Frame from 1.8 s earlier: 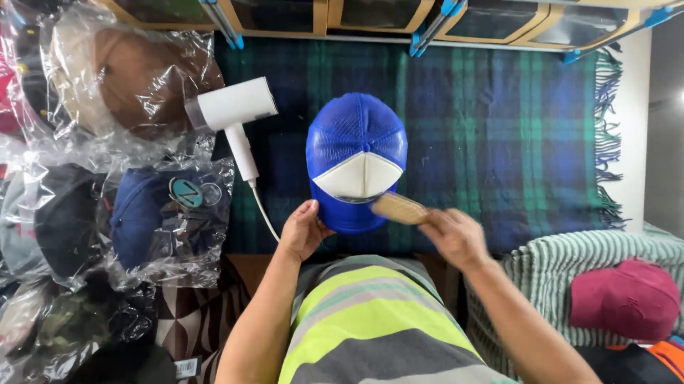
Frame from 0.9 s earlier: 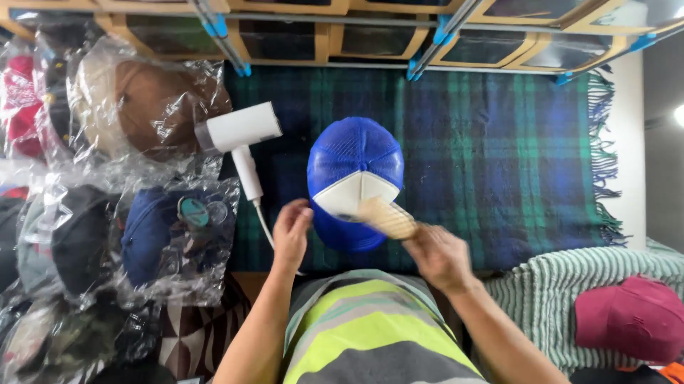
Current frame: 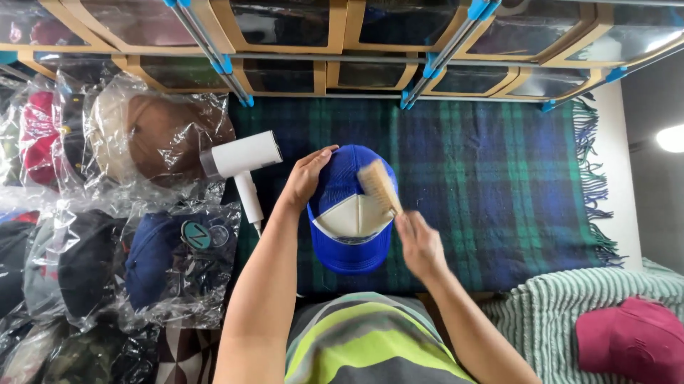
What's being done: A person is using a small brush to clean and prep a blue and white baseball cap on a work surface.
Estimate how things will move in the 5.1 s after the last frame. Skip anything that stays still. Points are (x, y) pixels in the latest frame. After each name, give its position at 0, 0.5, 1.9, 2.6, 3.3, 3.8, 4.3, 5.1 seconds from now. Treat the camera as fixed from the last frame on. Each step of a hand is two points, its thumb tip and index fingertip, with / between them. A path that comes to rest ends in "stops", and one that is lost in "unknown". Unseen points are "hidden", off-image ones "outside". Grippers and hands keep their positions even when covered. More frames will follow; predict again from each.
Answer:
wooden hand brush: (386, 196) (412, 228) (414, 191) (333, 158) (347, 172) (293, 215) (297, 213) (292, 202)
left hand: (334, 151)/(344, 147) (330, 148)/(339, 147) (311, 165)/(317, 166) (328, 171)/(317, 154) (335, 182)/(338, 158) (286, 221)/(283, 210) (297, 231)/(289, 214) (290, 225)/(277, 200)
right hand: (397, 218)/(397, 225) (419, 242)/(410, 248) (409, 222)/(410, 216) (353, 229)/(353, 216) (373, 193)/(371, 185) (367, 153)/(360, 147) (370, 151)/(364, 150) (379, 151)/(379, 151)

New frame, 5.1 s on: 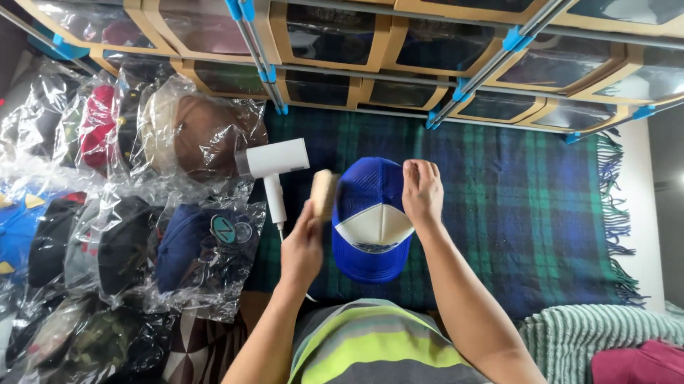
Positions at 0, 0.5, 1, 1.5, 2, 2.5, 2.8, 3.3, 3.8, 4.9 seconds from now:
wooden hand brush: (321, 205) (344, 164) (344, 163) (366, 171) (319, 231) (327, 218) (324, 217) (318, 214) (317, 224) (361, 188)
left hand: (316, 227)/(307, 202) (334, 172)/(334, 160) (344, 166)/(339, 166) (355, 187)/(354, 161) (319, 245)/(312, 230) (323, 237)/(314, 214) (324, 233)/(316, 215) (317, 228)/(309, 213) (313, 226)/(310, 221) (358, 225)/(336, 195)
right hand: (409, 165)/(408, 165) (388, 210)/(389, 199) (389, 209)/(387, 199) (401, 175)/(399, 164) (402, 164)/(396, 159) (402, 166)/(395, 159) (401, 165)/(396, 160) (404, 162)/(398, 158) (404, 164)/(397, 160) (385, 200)/(376, 187)

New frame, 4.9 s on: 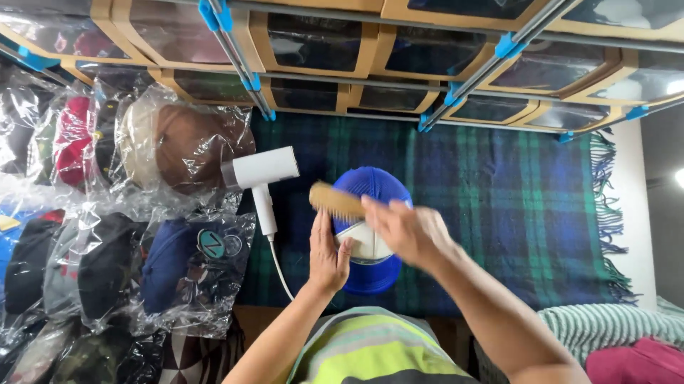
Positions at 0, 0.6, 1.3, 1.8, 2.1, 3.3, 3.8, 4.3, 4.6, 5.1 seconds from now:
blue and white baseball cap: (370, 229) (367, 229) (367, 229) (364, 229) (367, 229) (368, 233) (371, 219) (372, 159) (374, 156) (385, 254)
wooden hand brush: (348, 206) (422, 201) (356, 294) (380, 283) (378, 296) (445, 222) stops
left hand: (348, 240)/(325, 209) (353, 169)/(360, 165) (346, 163)/(350, 163) (320, 249)/(328, 253) (330, 247)/(336, 249) (324, 220)/(316, 207) (328, 206)/(325, 194) (327, 151)/(323, 149) (338, 171)/(335, 163) (330, 256)/(337, 261)
right hand: (374, 218)/(364, 203) (436, 225)/(432, 215) (379, 305)/(372, 288) (399, 291)/(394, 282) (402, 299)/(400, 290) (411, 210)/(407, 197) (412, 196)/(408, 186) (412, 137)/(406, 139) (421, 141)/(418, 146) (417, 239)/(419, 249)

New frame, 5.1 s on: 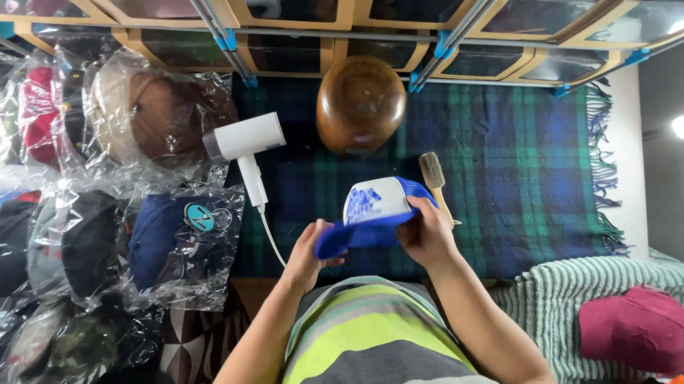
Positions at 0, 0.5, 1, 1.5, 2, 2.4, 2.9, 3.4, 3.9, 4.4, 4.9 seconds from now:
blue and white baseball cap: (376, 214) (358, 216) (357, 205) (377, 223) (377, 221) (375, 230) (376, 217) (379, 215) (378, 224) (379, 229) (377, 219)
wooden hand brush: (436, 185) (436, 190) (427, 177) (351, 212) (342, 234) (374, 188) (349, 223) (345, 233) (365, 193) (368, 183) (361, 205)
left hand: (321, 221)/(330, 227) (331, 239)/(316, 224) (314, 213)/(306, 209) (342, 242)/(335, 227) (342, 245)/(335, 231) (341, 250)/(335, 237) stops
right hand: (410, 200)/(412, 210) (446, 189)/(447, 197) (433, 201)/(443, 193) (369, 224)/(369, 217) (350, 240)/(360, 237) (375, 203)/(387, 203) (362, 228)/(368, 230) (357, 242)/(371, 243) (370, 210)/(385, 215) (372, 199)/(381, 196) (373, 218)/(383, 224)

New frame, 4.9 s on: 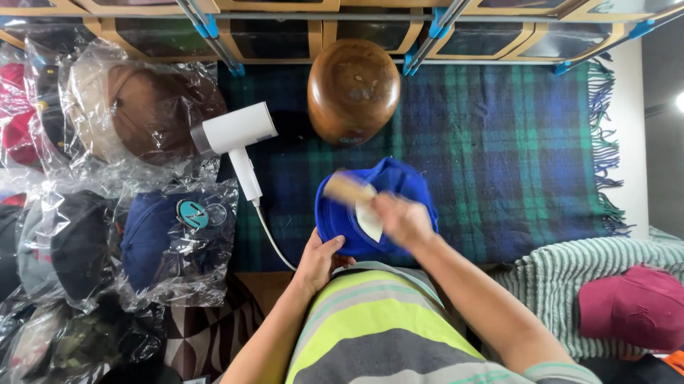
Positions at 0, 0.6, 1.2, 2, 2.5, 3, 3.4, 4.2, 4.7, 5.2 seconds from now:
blue and white baseball cap: (375, 208) (376, 214) (359, 194) (323, 183) (328, 183) (328, 183) (352, 191) (356, 188) (357, 189) (356, 202)
wooden hand brush: (358, 195) (376, 169) (373, 188) (382, 201) (400, 197) (388, 208) (387, 191) (357, 211) (356, 214) (388, 189)
left hand: (342, 237)/(337, 226) (344, 243)/(337, 228) (323, 213)/(322, 201) (329, 225)/(317, 215) (327, 204)/(313, 189) (332, 208)/(318, 189) (338, 231)/(327, 207) (335, 222)/(323, 203) (336, 220)/(323, 202) (325, 217)/(317, 197)
right hand: (371, 207)/(381, 212) (379, 187)/(389, 188) (384, 206)/(391, 202) (389, 222)/(394, 218) (404, 216)/(410, 213) (399, 226)/(401, 225) (395, 208)/(399, 192) (366, 228)/(365, 221) (367, 228)/(366, 222) (399, 199)/(399, 198)

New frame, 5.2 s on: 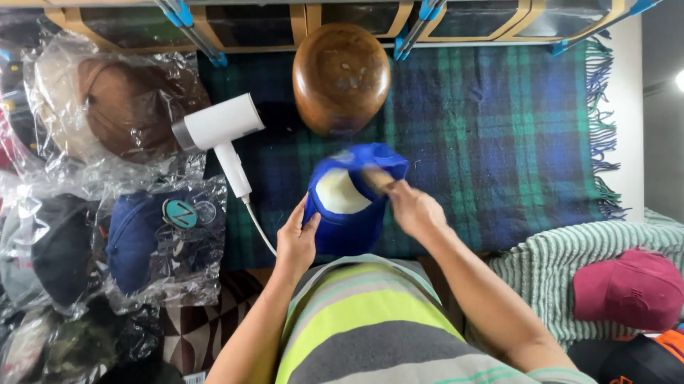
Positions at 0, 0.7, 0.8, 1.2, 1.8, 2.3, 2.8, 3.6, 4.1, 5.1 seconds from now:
blue and white baseball cap: (351, 197) (349, 188) (357, 182) (355, 190) (357, 193) (360, 186) (352, 208) (337, 198) (323, 177) (337, 184)
wooden hand brush: (383, 182) (380, 191) (344, 203) (352, 196) (361, 190) (349, 200) (396, 196) (359, 118) (371, 195) (342, 195)
left hand: (318, 215)/(310, 194) (311, 202)/(308, 188) (315, 203)/(312, 188) (316, 204)/(311, 189) (323, 216)/(321, 210) (326, 216)/(323, 210) (317, 210)/(316, 203) (317, 207)/(296, 180) (284, 197)/(281, 189) (298, 206)/(295, 202)
right hand: (394, 193)/(395, 192) (395, 207)/(391, 199) (363, 225)/(357, 214) (373, 212)/(370, 206) (370, 206)/(370, 198) (363, 216)/(365, 211) (406, 203)/(408, 194) (352, 166)/(366, 153) (386, 225)/(387, 194) (359, 226)/(356, 209)

